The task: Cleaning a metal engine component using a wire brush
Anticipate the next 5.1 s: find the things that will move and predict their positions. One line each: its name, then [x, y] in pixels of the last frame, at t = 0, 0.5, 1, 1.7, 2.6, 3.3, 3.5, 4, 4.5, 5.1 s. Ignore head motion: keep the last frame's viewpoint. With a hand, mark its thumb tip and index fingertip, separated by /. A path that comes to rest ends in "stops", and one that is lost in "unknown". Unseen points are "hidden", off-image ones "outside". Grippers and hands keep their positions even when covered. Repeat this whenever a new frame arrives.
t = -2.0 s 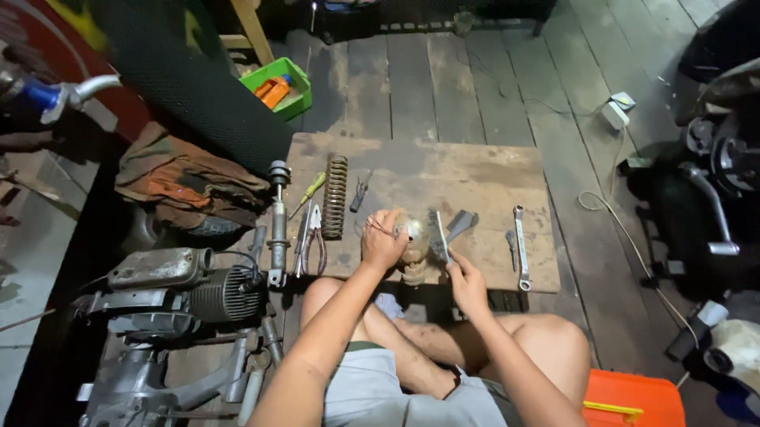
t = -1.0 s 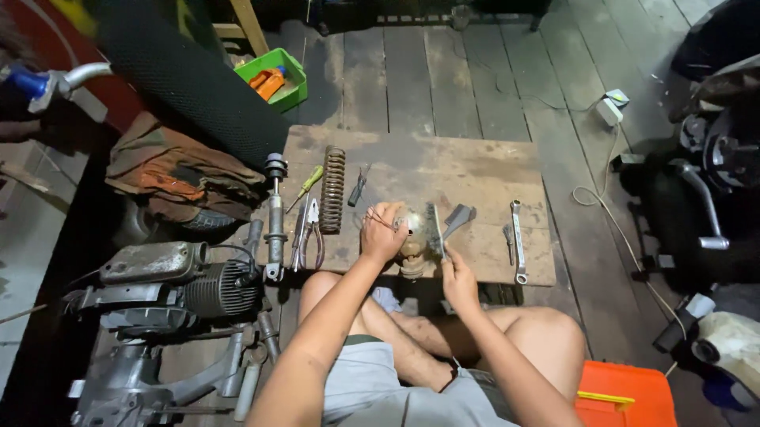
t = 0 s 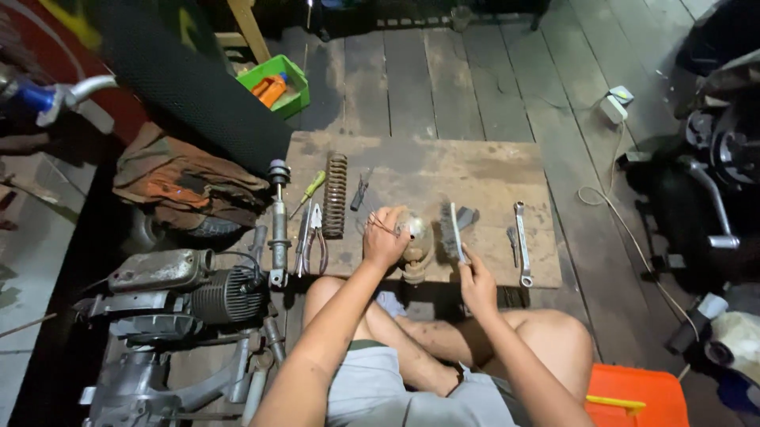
wire brush with a pale handle: [452, 234] [445, 237] [446, 240] [440, 241] [443, 243] [450, 242] [458, 245] [468, 246] stops
right hand: [460, 266]/[461, 249] [453, 270]/[454, 253] [457, 271]/[457, 255] [452, 271]/[451, 258] [449, 272]/[453, 254] [456, 276]/[460, 257] [470, 281]/[471, 259] [476, 279]/[479, 258] stops

